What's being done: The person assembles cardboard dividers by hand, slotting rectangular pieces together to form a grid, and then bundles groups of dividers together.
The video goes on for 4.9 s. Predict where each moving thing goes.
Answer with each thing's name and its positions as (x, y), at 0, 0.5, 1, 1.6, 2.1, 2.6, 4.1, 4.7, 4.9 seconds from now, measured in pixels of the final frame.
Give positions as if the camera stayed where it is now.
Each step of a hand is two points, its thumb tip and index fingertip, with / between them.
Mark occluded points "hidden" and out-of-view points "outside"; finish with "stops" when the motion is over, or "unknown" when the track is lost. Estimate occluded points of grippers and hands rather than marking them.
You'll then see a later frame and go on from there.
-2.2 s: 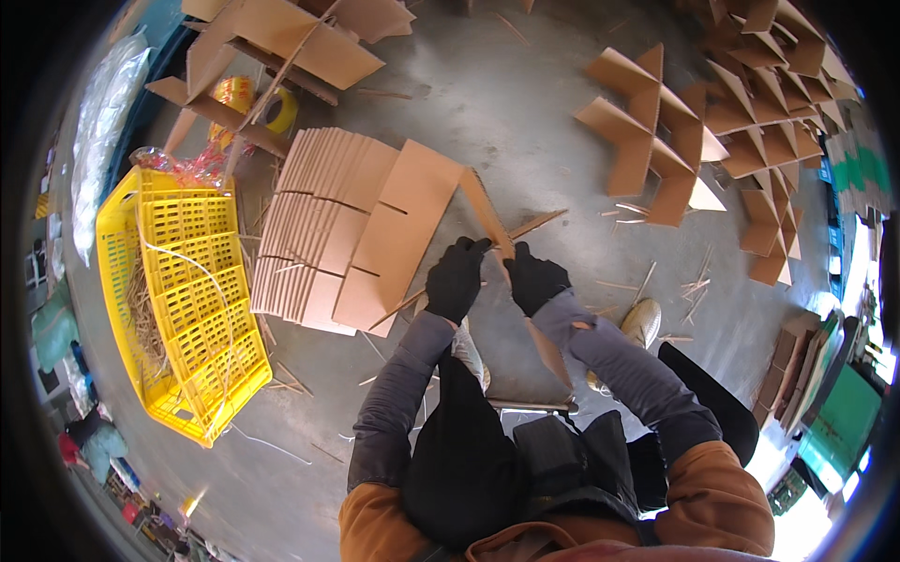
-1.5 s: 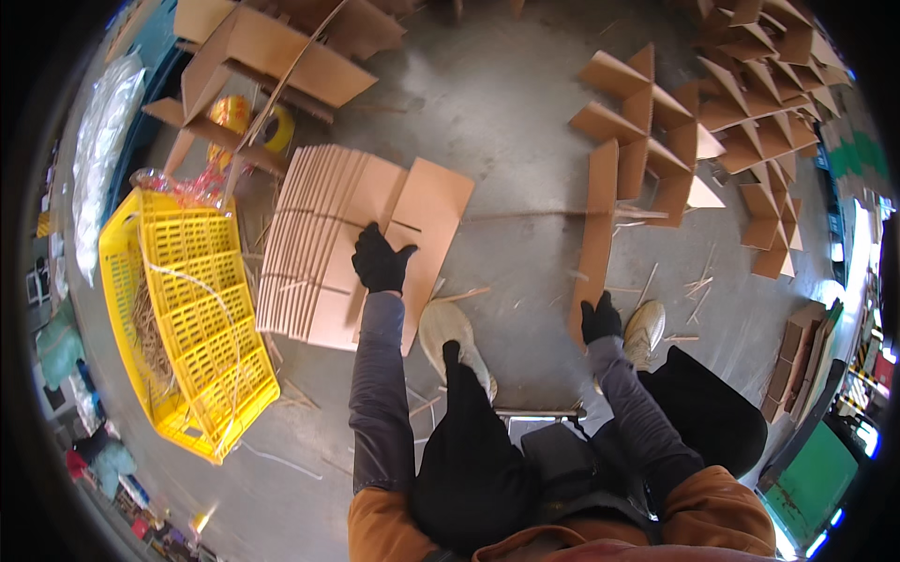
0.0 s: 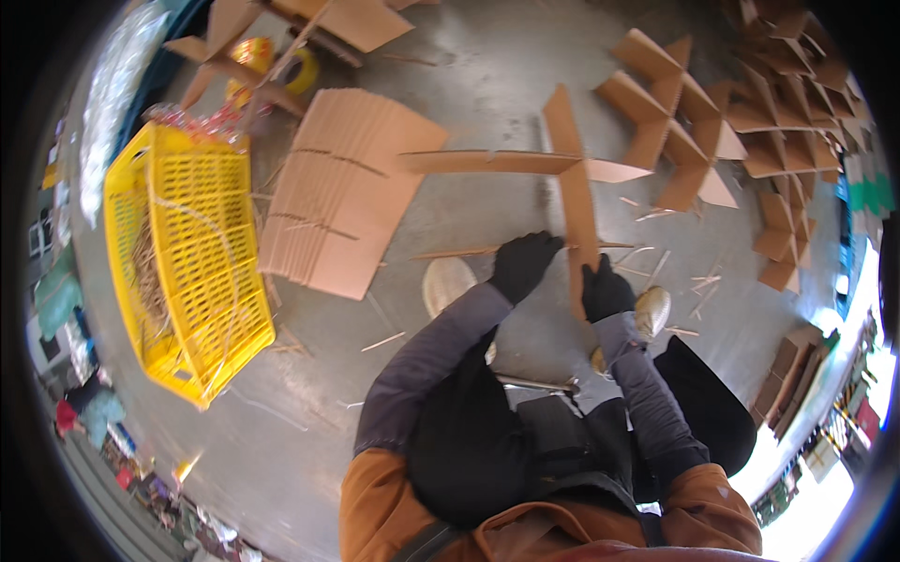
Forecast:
slotted cardboard strip: (577, 204) (562, 202) (611, 203) (665, 139) (727, 56) stops
slotted cardboard strip: (520, 164) (523, 179) (570, 190) outside stops
slotted cardboard strip: (517, 249) (522, 255) (579, 245) (543, 247) (543, 247) (547, 256) (678, 60) stops
slotted cardboard strip: (373, 201) (373, 201) (383, 187) (586, 194) (564, 226) (548, 219) (660, 39) stops
slotted cardboard strip: hidden hidden hidden (372, 196) (372, 196) (372, 196) (404, 198) (519, 198) (532, 223)
slotted cardboard strip: hidden hidden hidden hidden hidden hidden (354, 200) (457, 212) (468, 225)
left hand: (550, 253)/(559, 243) (553, 264)/(562, 253) (370, 216)/(336, 203) (523, 232)/(521, 201) (530, 257)/(533, 230) (528, 274)/(536, 263) (359, 217)/(346, 203) (470, 210)/(471, 200) (484, 227)/(488, 216)
right hand: (588, 266)/(603, 259) (572, 273)/(583, 270) (622, 268)/(637, 257) (605, 200)/(608, 185) (555, 185)/(566, 180) (537, 198)/(554, 196) (434, 183)/(448, 192) (533, 195)/(555, 176) (535, 220)/(555, 204)

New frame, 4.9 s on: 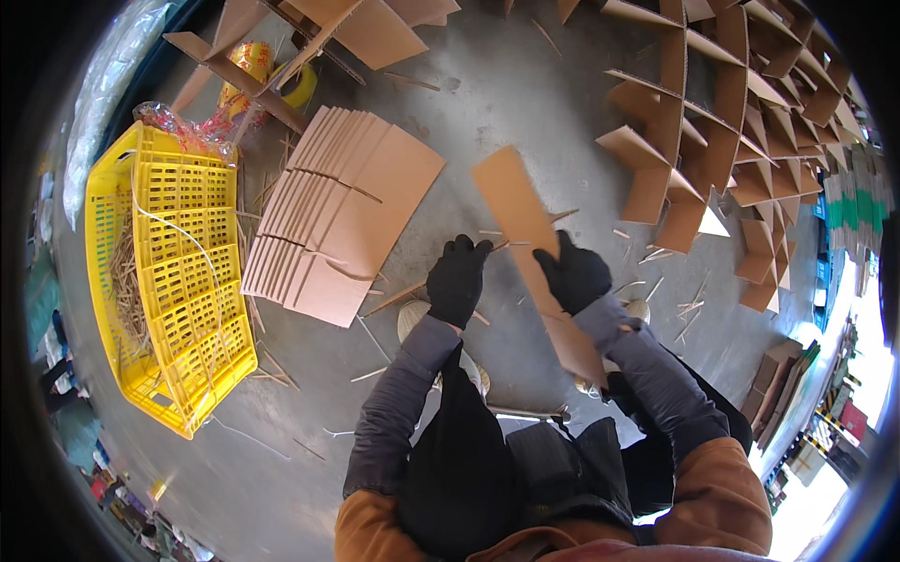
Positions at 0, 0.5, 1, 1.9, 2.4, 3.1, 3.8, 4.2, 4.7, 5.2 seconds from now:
slotted cardboard strip: (536, 260) (556, 249) (570, 225) (569, 224) (569, 224) (569, 224) (569, 224) (569, 224) (554, 221) hidden
slotted cardboard strip: (467, 259) (508, 226) (501, 171) (519, 228) (519, 228) (519, 228) (519, 228) (519, 228) (501, 232) hidden
slotted cardboard strip: (373, 225) (374, 218) (457, 280) (558, 312) (558, 312) (558, 312) (558, 312) (503, 302) (531, 315) hidden
slotted cardboard strip: hidden hidden (360, 223) (383, 171) (537, 262) (517, 254) (504, 243) (516, 243) (498, 252) hidden
left hand: (482, 260)/(486, 249) (371, 225)/(337, 203) (524, 274)/(533, 262) (356, 248)/(346, 242) (492, 292)/(466, 224) (503, 311)/(493, 253) (496, 294)/(470, 222) (492, 301)/(509, 286) (317, 224)/(275, 213) (370, 264)/(329, 254)
right hand: (535, 255)/(553, 238) (565, 282)/(583, 264) (586, 268)/(603, 246) (521, 237)/(544, 207) (534, 245)/(550, 236) (515, 239)/(529, 234) (498, 227)/(506, 219) (508, 220)/(516, 217) (517, 288)/(529, 275) (441, 53)/(461, 26)

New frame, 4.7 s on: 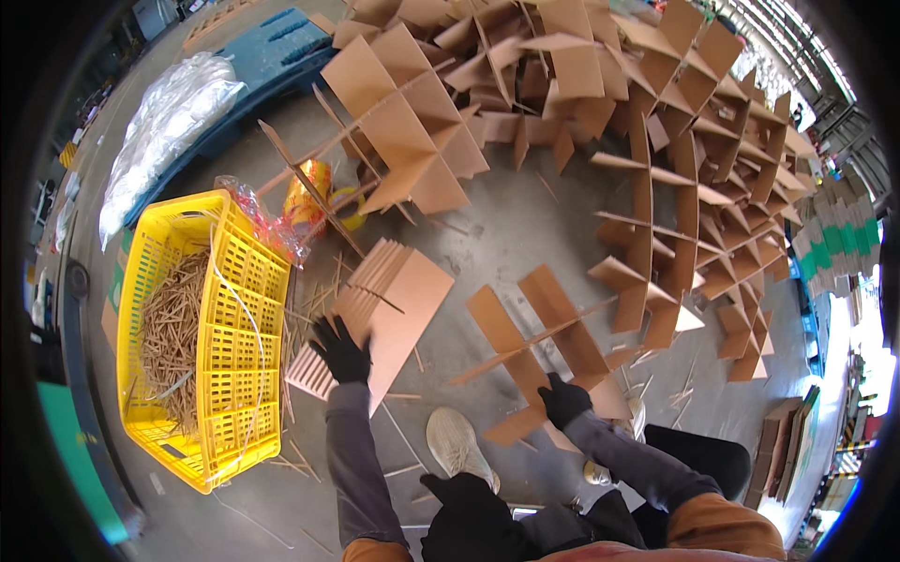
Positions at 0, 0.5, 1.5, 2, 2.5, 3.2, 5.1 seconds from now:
slotted cardboard strip: (398, 323) (398, 323) (529, 348) (512, 374) (573, 336) (548, 332) hidden
slotted cardboard strip: hidden hidden (470, 382) (482, 383) (538, 345) (509, 334) hidden
slotted cardboard strip: hidden hidden (404, 344) (404, 344) (438, 335) (524, 388) hidden
left hand: (369, 332)/(334, 314) (412, 373)/(376, 359) (487, 372)/(490, 362) (494, 383)/(502, 368) (429, 346)/(424, 335) (516, 381)/(514, 364) (392, 353)/(359, 335)
right hand: (540, 391)/(548, 382) (489, 205)/(502, 183) (539, 350)/(552, 321) (514, 377)/(514, 341) (591, 392)/(601, 384) (562, 400)/(577, 366) (571, 81)/(591, 63)

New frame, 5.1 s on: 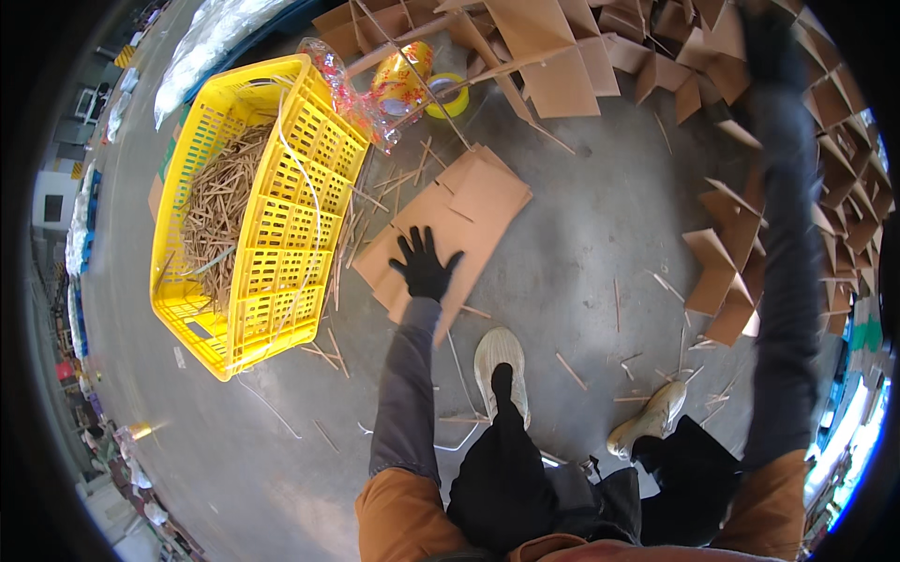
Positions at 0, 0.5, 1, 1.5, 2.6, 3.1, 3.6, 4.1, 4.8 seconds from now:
slotted cardboard strip: (464, 239) (561, 247) (603, 313) (577, 301) (642, 274) (613, 321) (642, 344) stops
slotted cardboard strip: hidden (483, 247) (541, 307) (520, 324) (549, 219) (583, 260) (616, 296) stops
slotted cardboard strip: hidden hidden (467, 236) (467, 236) (516, 334) (559, 356) (593, 372) (602, 370) (602, 370)
slotted cardboard strip: hidden hidden hidden hidden (440, 250) (440, 250) (440, 250) (448, 294) (414, 303)
left hand: (460, 253)/(427, 227) (475, 250)/(452, 231) (563, 305)/(569, 295) (559, 310)/(565, 301) (560, 336)/(567, 329) (576, 366)/(589, 360) (489, 260)/(458, 230) (412, 321)/(399, 309) (402, 339)/(378, 323)
right hand: (731, 31)/(751, 23) (570, 244)/(574, 239) (604, 312)/(622, 274) (583, 311)/(587, 289) (627, 383)/(641, 369) (594, 390)/(604, 391) (618, 404)/(635, 401) (528, 344)/(539, 333) (480, 325)/(492, 317)

